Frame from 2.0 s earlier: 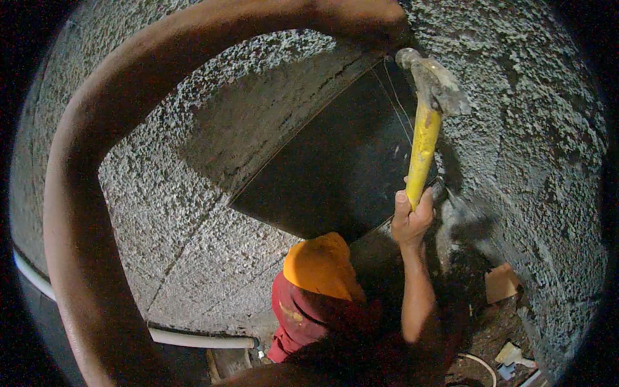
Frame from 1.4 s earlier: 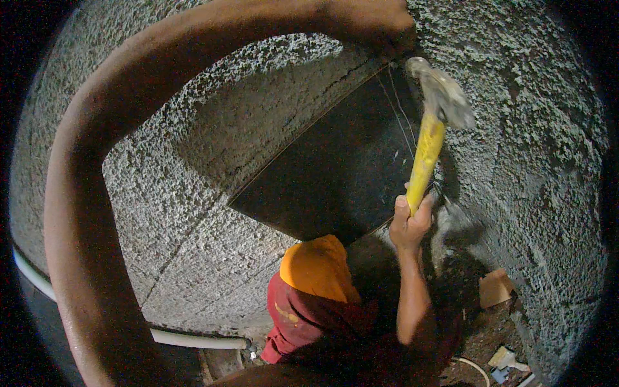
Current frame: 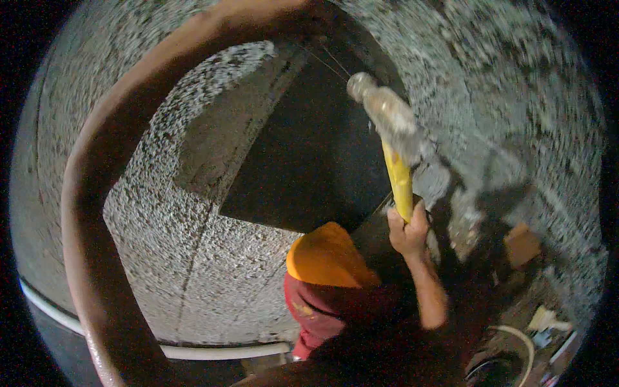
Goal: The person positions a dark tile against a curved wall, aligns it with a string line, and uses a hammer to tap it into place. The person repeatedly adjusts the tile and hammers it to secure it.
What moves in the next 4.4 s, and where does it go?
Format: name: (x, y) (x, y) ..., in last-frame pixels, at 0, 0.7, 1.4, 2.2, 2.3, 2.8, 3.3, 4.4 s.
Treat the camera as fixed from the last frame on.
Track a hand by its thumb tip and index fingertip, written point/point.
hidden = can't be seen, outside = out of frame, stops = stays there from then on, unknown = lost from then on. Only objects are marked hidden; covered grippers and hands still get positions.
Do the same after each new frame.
yellow-handled claw hammer: (395, 155) (378, 220) (393, 221) (386, 22) (403, 18) (439, 18) (459, 22) outside
dark square tile: (309, 145) (350, 159) (350, 156) (335, 161) (338, 160) (345, 167) stops
left hand: (298, 25)/(296, 19) (307, 16)/(316, 10) (287, 79)/(292, 58) (364, 49)/(358, 29) (362, 47)/(352, 27) (370, 49)/(355, 28) (361, 46)/(342, 32) (353, 42)/(342, 28)
right hand: (383, 213)/(399, 201) (388, 260)/(403, 246) (399, 257)/(410, 242) (510, 180)/(518, 109) (515, 174)/(523, 108) (526, 181)/(537, 116) (531, 188)/(544, 113) (543, 167)/(560, 99)

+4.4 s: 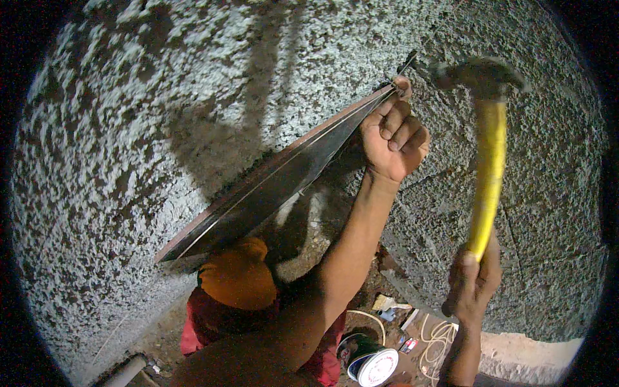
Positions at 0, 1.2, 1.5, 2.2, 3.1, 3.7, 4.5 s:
yellow-handled claw hammer: (490, 155) (329, 278) stops
dark square tile: (276, 182) (254, 157) (266, 156) (247, 152) (251, 146) (256, 146) (253, 140)
left hand: (388, 95)/(398, 82) (171, 243)/(161, 252) (178, 240)/(169, 247) (165, 245)/(159, 245) (140, 242)/(129, 242) (146, 244)/(138, 250) (137, 242)/(123, 239)
right hand: (472, 254)/(481, 226) (308, 263)/(314, 251) (280, 227)/(285, 212) (274, 207)/(273, 194) (266, 211)/(267, 198) stops

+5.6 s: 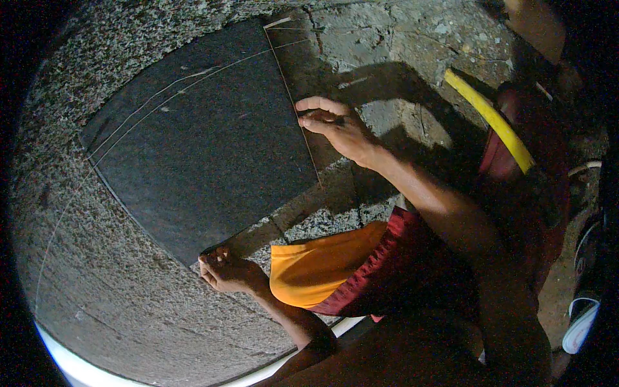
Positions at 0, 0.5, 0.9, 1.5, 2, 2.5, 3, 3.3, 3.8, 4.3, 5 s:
dark square tile: (206, 141) (204, 142) (212, 153) (204, 146) (199, 141) (203, 142) (206, 148) stops
left hand: (202, 258)/(205, 257) (203, 259)/(204, 256) (206, 254)/(213, 256) (207, 257)/(215, 259) (207, 258)/(212, 258) (209, 258)/(210, 258) (208, 260)/(212, 260) (207, 261)/(210, 260) (207, 260)/(209, 260) (208, 259)/(208, 260) (215, 258)/(215, 259)
right hand: (303, 122)/(295, 110) (301, 124)/(296, 110) (319, 117)/(317, 101) (319, 120)/(318, 106) (315, 121)/(309, 109) (317, 122)/(309, 109) (315, 124)/(308, 112) (314, 126)/(306, 114) (312, 126)/(305, 114) (312, 128)/(305, 116) (317, 127)/(312, 111)

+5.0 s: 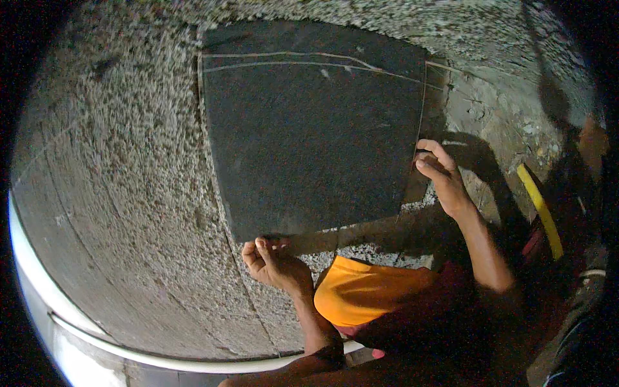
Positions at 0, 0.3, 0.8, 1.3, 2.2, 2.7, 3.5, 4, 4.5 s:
dark square tile: (311, 126) (313, 124) (309, 133) (314, 126) (320, 116) (315, 119) stops
left hand: (258, 240)/(256, 240) (255, 234)/(255, 233) (254, 237)/(252, 232) (248, 236)/(247, 232) (249, 234)/(247, 229) (252, 235)/(258, 236) (257, 237)/(254, 231) stops

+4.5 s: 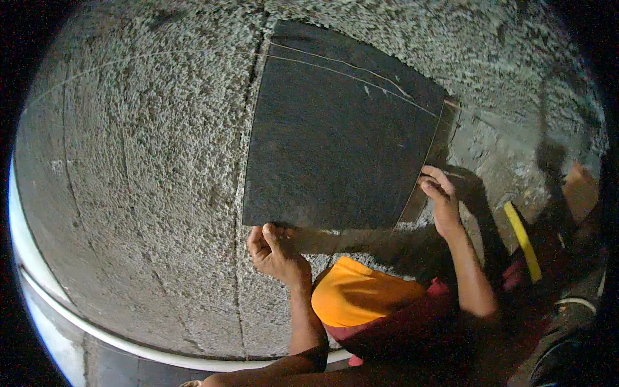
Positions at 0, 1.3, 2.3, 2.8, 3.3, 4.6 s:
dark square tile: (339, 131) (297, 154) (314, 159) (325, 159) (343, 190) (348, 168)
left hand: (267, 227)/(264, 224) (288, 227)/(283, 226) (283, 217)/(280, 212) (270, 214)/(265, 212) (266, 219)/(260, 215) (267, 199)/(255, 190)
right hand: (426, 182)/(425, 169) (291, 27)/(288, 22) unknown

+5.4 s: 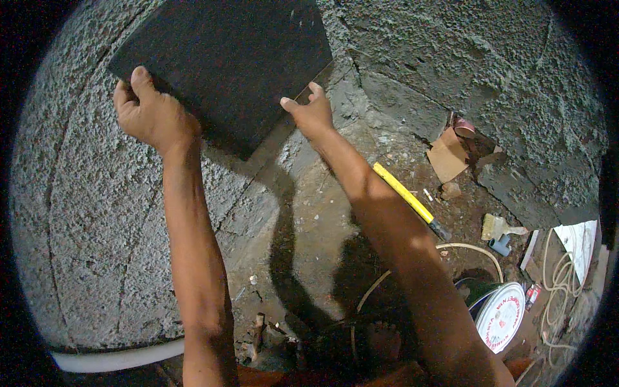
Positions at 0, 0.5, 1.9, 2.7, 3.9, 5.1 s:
dark square tile: (230, 63) (167, 103) (302, 253) (332, 239) (338, 228) (338, 228)
left hand: (140, 67)/(140, 66) (70, 147)/(62, 134) (258, 209)/(257, 201) (305, 197)/(299, 185) (352, 72)/(358, 71) (355, 57)/(365, 57)
right hand: (282, 100)/(313, 84) (285, 129)/(318, 108) (373, 53)/(378, 51) (367, 53)/(373, 49) (365, 58)/(372, 58) (379, 71)/(372, 76)

